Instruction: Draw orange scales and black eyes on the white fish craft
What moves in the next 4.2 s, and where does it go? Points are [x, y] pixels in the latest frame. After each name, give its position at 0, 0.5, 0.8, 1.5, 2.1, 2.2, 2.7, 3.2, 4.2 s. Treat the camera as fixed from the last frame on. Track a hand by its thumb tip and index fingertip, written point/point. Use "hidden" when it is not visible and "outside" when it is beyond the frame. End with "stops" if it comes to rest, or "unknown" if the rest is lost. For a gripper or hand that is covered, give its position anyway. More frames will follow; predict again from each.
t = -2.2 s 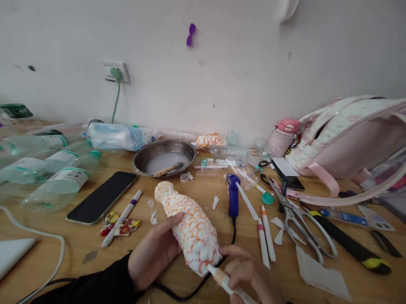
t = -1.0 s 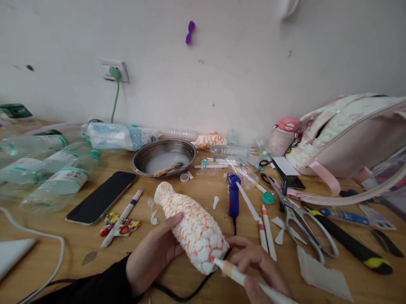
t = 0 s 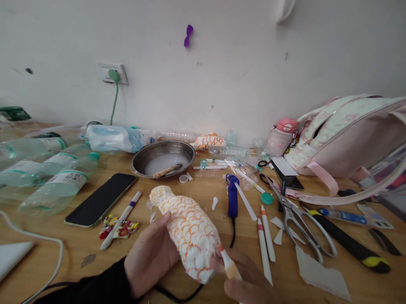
white fish craft with orange scales: [188, 231] [183, 236] [185, 238] [187, 232] [187, 233] [188, 233] [187, 230] [176, 218] [177, 209]
white marker with orange tip: [233, 275] [227, 273] [234, 278] [231, 270] [239, 266] [237, 271] [244, 262] [237, 270] [230, 270]
blue hot glue gun: [232, 195] [232, 195] [232, 195] [232, 195] [232, 195] [232, 195] [232, 195] [232, 195] [249, 193]
left hand: [176, 213]/[191, 211] [171, 218]/[185, 203] [174, 219]/[190, 204] [177, 219]/[189, 206] [176, 217]/[187, 206] [177, 217]/[189, 206] [177, 214]/[187, 207] [164, 210]/[171, 201] [162, 204]/[169, 187]
right hand: [226, 303]/[212, 284] outside/[217, 284] outside/[210, 286] outside/[217, 282] [233, 289]/[222, 272] [230, 297]/[217, 279] [234, 278]/[226, 260] [237, 259]/[224, 262] [244, 201]/[241, 197]

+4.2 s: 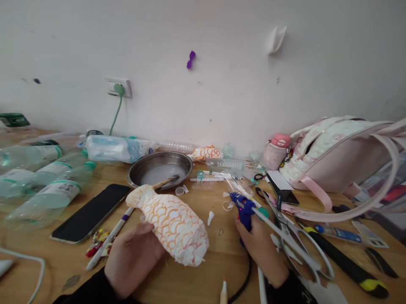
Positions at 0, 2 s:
white fish craft with orange scales: [171, 224] [183, 252]
blue hot glue gun: [244, 209] [235, 216]
left hand: [157, 219]/[164, 201] [178, 235]/[192, 229]

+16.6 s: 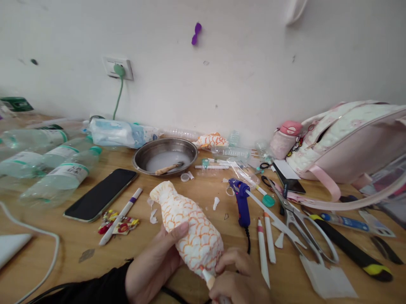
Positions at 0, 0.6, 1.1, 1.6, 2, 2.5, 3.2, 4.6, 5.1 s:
white fish craft with orange scales: [190, 228] [200, 249] [199, 247] [198, 249] [200, 249] [198, 249] [198, 248] [193, 231] [212, 166]
white marker with orange tip: [213, 284] [225, 285] [237, 287] [233, 288] [236, 289] [230, 292] [233, 295] [254, 280] hidden
left hand: [187, 222]/[193, 212] [199, 256]/[208, 221] [195, 245]/[209, 235] [194, 244]/[208, 239] [193, 239]/[207, 238] [193, 229]/[214, 237] [191, 229]/[212, 243] [190, 201]/[213, 213] [203, 147]/[226, 145]

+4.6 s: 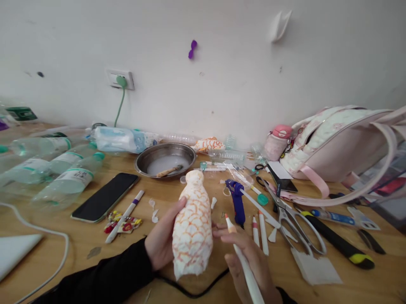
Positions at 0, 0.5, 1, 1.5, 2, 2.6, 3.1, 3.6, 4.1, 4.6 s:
white fish craft with orange scales: [192, 226] [207, 167] [205, 150] [207, 146] [214, 151] [217, 153] [213, 152] [208, 146] stops
white marker with orange tip: [243, 261] [377, 261] [333, 224] [306, 201] [310, 204] [313, 188] [300, 199] [315, 195] [274, 213] [292, 215]
left hand: [189, 199]/[210, 210] [199, 150]/[219, 148] [199, 124]/[209, 124] [207, 130]/[221, 127] [215, 135]/[223, 131] [220, 140]/[229, 136] [219, 137]/[228, 135] [206, 129]/[220, 127] [214, 131]/[219, 131] [215, 131]/[219, 132]
right hand: [227, 255]/[221, 242] [271, 227]/[260, 230] unknown

